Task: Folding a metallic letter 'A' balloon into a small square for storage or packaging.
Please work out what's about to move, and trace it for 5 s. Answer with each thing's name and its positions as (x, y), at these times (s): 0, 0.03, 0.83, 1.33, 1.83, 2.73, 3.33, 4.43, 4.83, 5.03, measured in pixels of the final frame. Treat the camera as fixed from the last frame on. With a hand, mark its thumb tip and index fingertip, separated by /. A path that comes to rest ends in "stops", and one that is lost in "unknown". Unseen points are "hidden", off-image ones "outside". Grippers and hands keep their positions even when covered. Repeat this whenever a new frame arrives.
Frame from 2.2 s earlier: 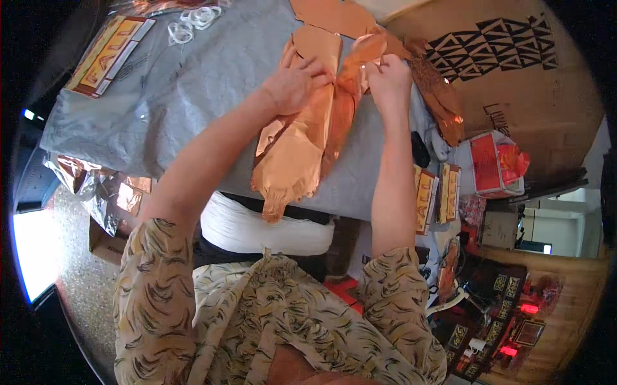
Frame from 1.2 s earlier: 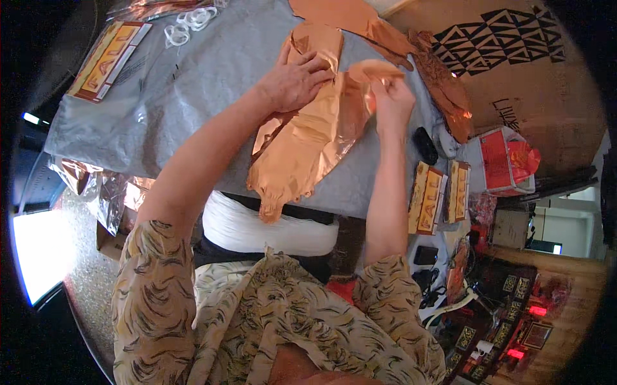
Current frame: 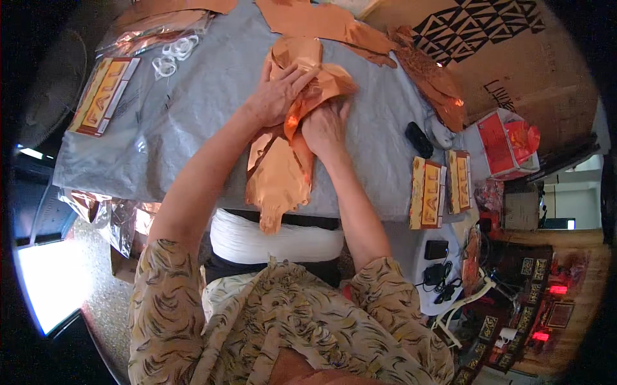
copper foil letter A balloon: (289, 130) (289, 130) (281, 123) (279, 130) (276, 135) (287, 133) (282, 122) stops
left hand: (302, 95)/(315, 69) (302, 94)/(316, 68) (280, 67)/(277, 31) (300, 80)/(313, 70) (320, 82)/(333, 56) (321, 84)/(330, 58) (272, 46)/(280, 31) (250, 111)/(263, 92) (263, 58)/(251, 47) (271, 52)/(267, 56)
right hand: (306, 106)/(311, 85) (304, 107)/(309, 86) (292, 108)/(294, 87) (292, 109)/(292, 90) (290, 109)/(293, 87) (298, 134)/(294, 109) (295, 126)/(287, 107) (290, 122)/(285, 105) (291, 123)/(286, 100) (292, 125)/(291, 94)

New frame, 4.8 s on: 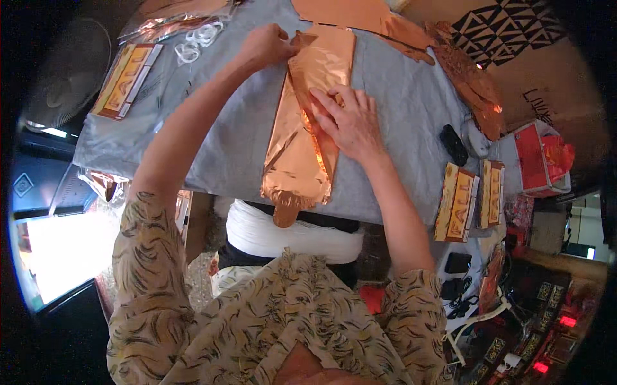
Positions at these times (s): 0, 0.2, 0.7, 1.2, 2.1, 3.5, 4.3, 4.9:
left hand: (297, 47)/(284, 35) (304, 41)/(301, 45) (303, 42)/(300, 51) (308, 40)/(305, 48) (328, 38)/(325, 41) (318, 42)/(321, 27) (354, 84)/(371, 59) unknown
right hand: (322, 116)/(318, 92) (323, 118)/(323, 85) (321, 92)/(326, 77) (316, 86)/(334, 73) (321, 97)/(326, 63) (298, 95)/(316, 66) (282, 103)/(306, 69) (271, 148)/(280, 108)

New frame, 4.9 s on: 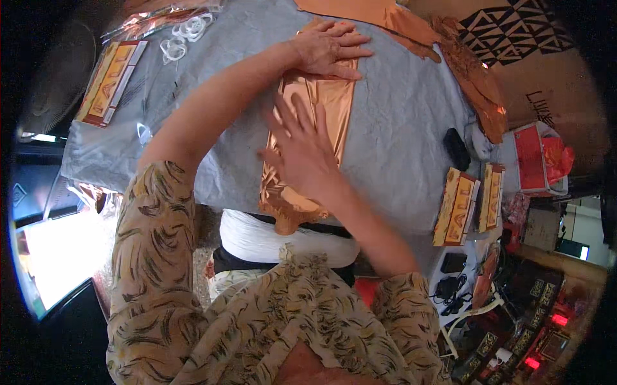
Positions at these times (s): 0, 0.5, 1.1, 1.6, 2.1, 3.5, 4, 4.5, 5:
copper foil letter A balloon: (307, 123) (309, 123) (310, 118) (309, 122) (324, 78) (321, 80) (317, 87) (318, 89) (317, 81)
right hand: (262, 153)/(272, 109) (352, 124)/(325, 108) (346, 127)/(319, 114) (351, 128)/(326, 117) (344, 125)/(347, 114) (340, 123)/(350, 123) (344, 118)/(349, 121) (342, 124)/(349, 124) (344, 119)/(356, 113)

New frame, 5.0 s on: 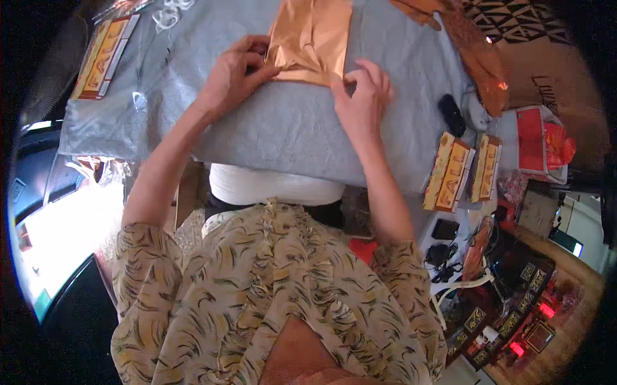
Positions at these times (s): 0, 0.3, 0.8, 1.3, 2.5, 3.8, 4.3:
copper foil letter A balloon: (310, 40) (311, 35) (309, 35) (314, 41) (322, 35) (317, 110) (316, 113)
left hand: (276, 70)/(270, 68) (278, 71)/(271, 71) (278, 67)/(284, 38) (295, 75)/(301, 33) (301, 78)/(290, 19) (298, 88)/(316, 54) (314, 95)/(326, 55)
right hand: (337, 77)/(350, 72) (316, 50)/(335, 25) (319, 51)/(341, 26) (329, 42)/(350, 23) (337, 24)/(344, 25) (355, 90)/(352, 66) (351, 83)/(339, 61)

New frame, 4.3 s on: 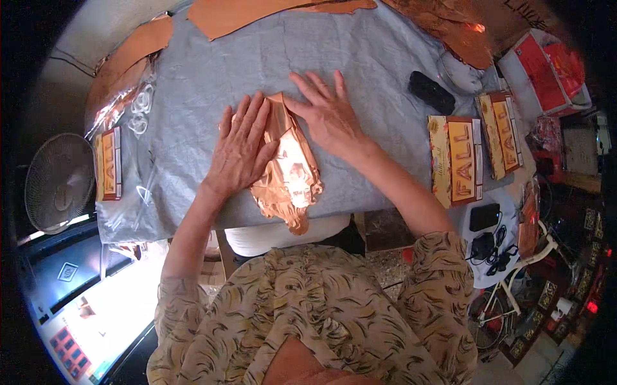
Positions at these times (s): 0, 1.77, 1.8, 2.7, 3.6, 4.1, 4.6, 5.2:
copper foil letter A balloon: (284, 157) (280, 158) (279, 159) (278, 161) (284, 147) (288, 139) (290, 137) (278, 140)
left hand: (273, 142)/(266, 102) (276, 143)/(287, 112) (276, 143)/(287, 113) (281, 143)/(288, 114) (243, 106)/(240, 100) (249, 92)/(246, 87) (245, 92)/(241, 88) (231, 90)/(234, 79)
right hand: (307, 112)/(286, 98) (301, 164)/(295, 127) (296, 172)/(291, 134) (296, 146)/(282, 131) (283, 117)/(282, 88) (270, 120)/(275, 87) unknown

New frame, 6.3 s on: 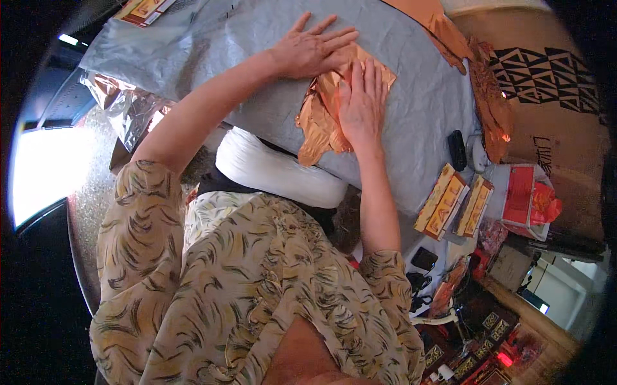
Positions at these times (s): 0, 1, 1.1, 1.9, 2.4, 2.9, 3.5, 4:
left hand: (339, 60)/(353, 33) (320, 85)/(341, 44) (320, 88)/(342, 44) (323, 103)/(326, 67) (321, 92)/(334, 66) (317, 94)/(333, 57) (343, 55)/(320, 61) (335, 58)/(321, 63)

